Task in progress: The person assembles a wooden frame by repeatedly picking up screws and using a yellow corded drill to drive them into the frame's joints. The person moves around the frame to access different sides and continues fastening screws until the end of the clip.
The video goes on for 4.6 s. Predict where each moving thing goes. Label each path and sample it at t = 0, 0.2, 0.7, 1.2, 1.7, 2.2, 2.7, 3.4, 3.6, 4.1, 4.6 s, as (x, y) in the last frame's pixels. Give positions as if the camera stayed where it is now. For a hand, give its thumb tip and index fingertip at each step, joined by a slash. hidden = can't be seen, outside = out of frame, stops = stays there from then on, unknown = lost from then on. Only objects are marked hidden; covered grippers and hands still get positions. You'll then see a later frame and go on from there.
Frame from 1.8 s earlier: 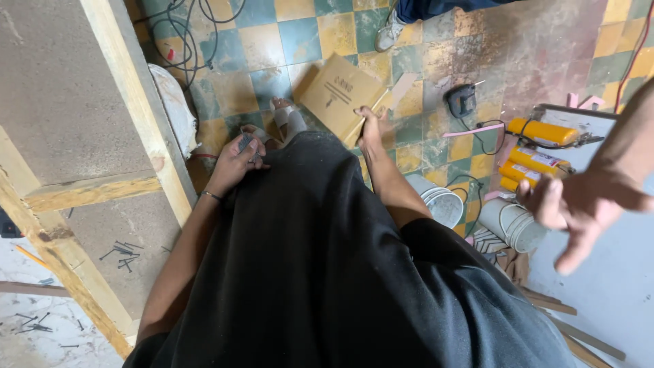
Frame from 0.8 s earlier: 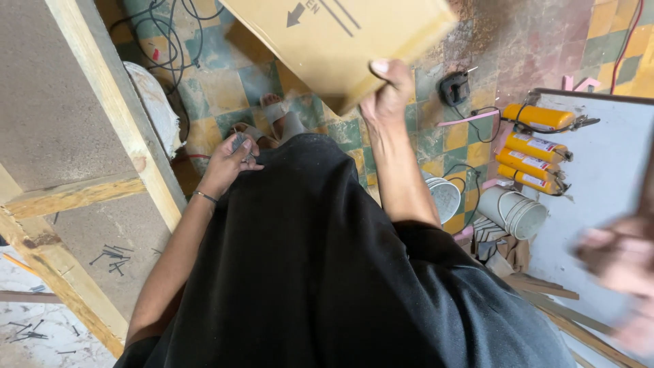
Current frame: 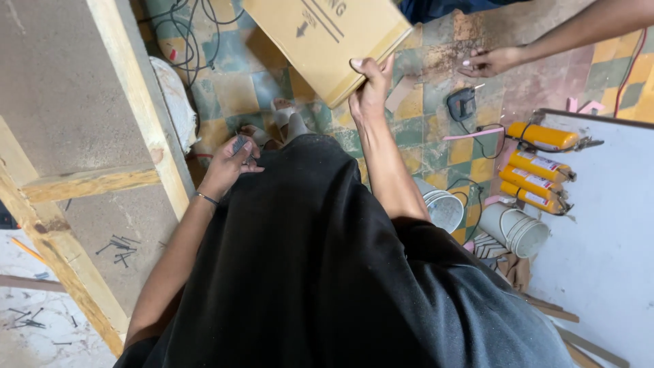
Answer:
brown cardboard box: (327, 26) (333, 72) (355, 132) (315, 21) (337, 42) (316, 40) (351, 115) outside outside outside hidden
bunch of dark screws: (240, 147) (240, 149) (238, 146) (241, 149) (231, 145) (227, 147) (227, 137) (239, 140) (243, 137) (242, 144) (122, 157)
left hand: (247, 143)/(253, 147) (247, 145)/(254, 150) (247, 143)/(254, 149) (250, 148)/(255, 153) (240, 143)/(246, 147) (236, 142)/(243, 149) (241, 134)/(247, 141) (247, 135)/(252, 139) (253, 133)/(259, 140) (244, 142)/(251, 133) (122, 150)/(133, 143)
right hand: (354, 66)/(379, 39) (346, 85)/(376, 75) (357, 133)/(377, 129) (355, 58)/(368, 18) (439, 104)/(446, 101) (329, 59)/(357, 39) (362, 118)/(376, 112) (447, 68)/(449, 41) (456, 61)/(463, 29) (476, 23)/outside (138, 45)/(125, 43)

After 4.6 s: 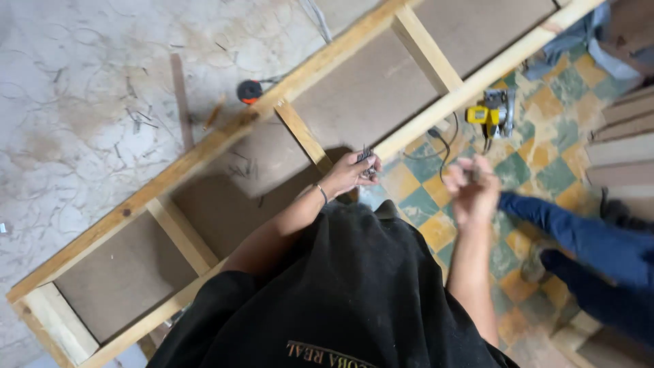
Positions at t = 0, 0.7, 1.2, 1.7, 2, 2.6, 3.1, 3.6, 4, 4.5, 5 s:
bunch of dark screws: (366, 160) (319, 160) (353, 171) (324, 154) (331, 160) hidden hidden (411, 113) (399, 155) (404, 191) hidden
yellow corded drill: hidden outside outside outside (591, 8) outside outside outside (550, 285) (507, 323) outside
left hand: (374, 160)/(378, 163) (315, 149)/(324, 154) (348, 161)/(356, 163) (332, 138)/(339, 147) (340, 150)/(345, 158) (376, 145)/(385, 157) (388, 139)/(393, 147) (420, 114)/(416, 121) (415, 161)/(423, 162) (417, 193)/(416, 200) (333, 129)/(335, 131)
right hand: (479, 165)/(477, 159) (341, 2)/outside outside outside (571, 35)/(598, 7) outside outside (631, 167)/(646, 169) (537, 301)/(536, 270) (494, 337)/(499, 301) outside/(468, 353)

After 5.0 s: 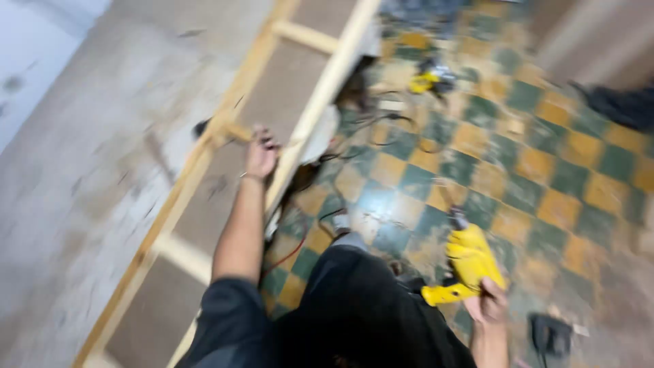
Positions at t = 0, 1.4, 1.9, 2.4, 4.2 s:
yellow corded drill: (472, 264) (393, 181) (405, 186) (389, 206) (275, 210)
left hand: (264, 127)/(265, 128) (352, 105)/(366, 88) unknown
right hand: (482, 281)/(473, 256) (393, 200)/(406, 179) (404, 205)/(417, 179) (392, 217)/(402, 193) (276, 221)/(282, 205)

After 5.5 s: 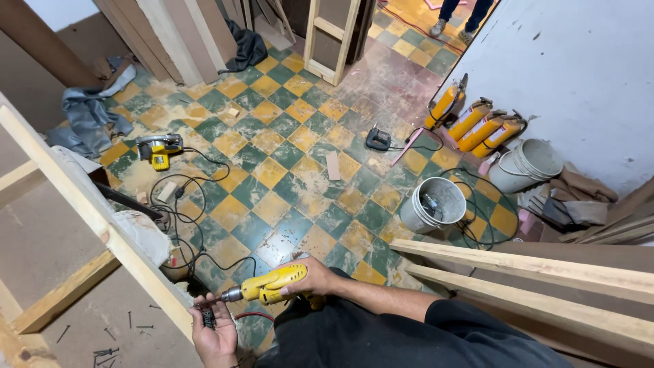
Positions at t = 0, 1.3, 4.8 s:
yellow corded drill: (274, 284) (276, 277) (305, 252)
left hand: (191, 308)/(196, 298) (194, 317)/(189, 309) unknown
right hand: (287, 294)/(275, 275) (288, 283)/(285, 274) (326, 254)/(312, 252)

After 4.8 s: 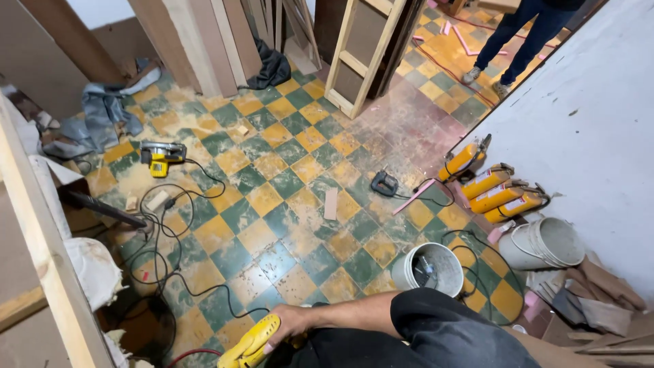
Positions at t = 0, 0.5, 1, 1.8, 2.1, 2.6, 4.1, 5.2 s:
yellow corded drill: (251, 343) outside outside outside outside outside outside outside
right hand: (273, 352)/(260, 343) outside outside outside outside outside outside outside

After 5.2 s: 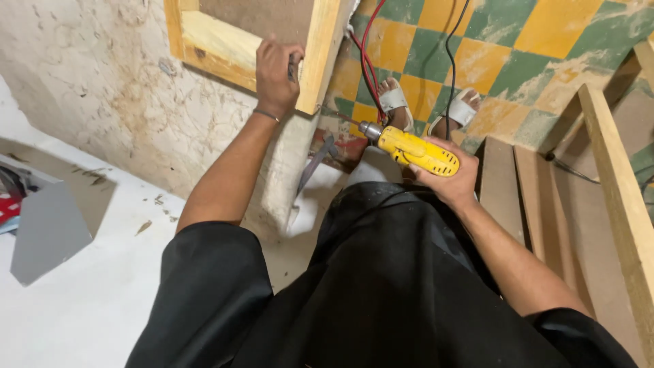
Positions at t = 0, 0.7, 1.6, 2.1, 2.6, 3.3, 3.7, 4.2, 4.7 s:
bunch of dark screws: (292, 70) (297, 66) (297, 61) (290, 50) (380, 117) (348, 112) (346, 109) (342, 106) (337, 106)
yellow corded drill: (417, 151) (406, 137) (405, 139) (407, 131) (457, 164) (441, 158) (446, 145) (442, 134) (432, 139)
left hand: (293, 50)/(301, 57) (302, 49)/(308, 55) (304, 42)/(306, 47) (301, 37)/(306, 43) (375, 102)/(386, 91) (359, 101)/(363, 95) (347, 95)/(354, 88) (347, 97)/(346, 86) (344, 97)/(345, 87)
right hand: (415, 170)/(428, 141) (404, 157)/(412, 124) (399, 161)/(402, 123) (408, 153)/(408, 117) (469, 185)/(463, 143) (442, 176)/(446, 142) (448, 158)/(463, 125) (444, 149)/(458, 118) (431, 156)/(445, 123)

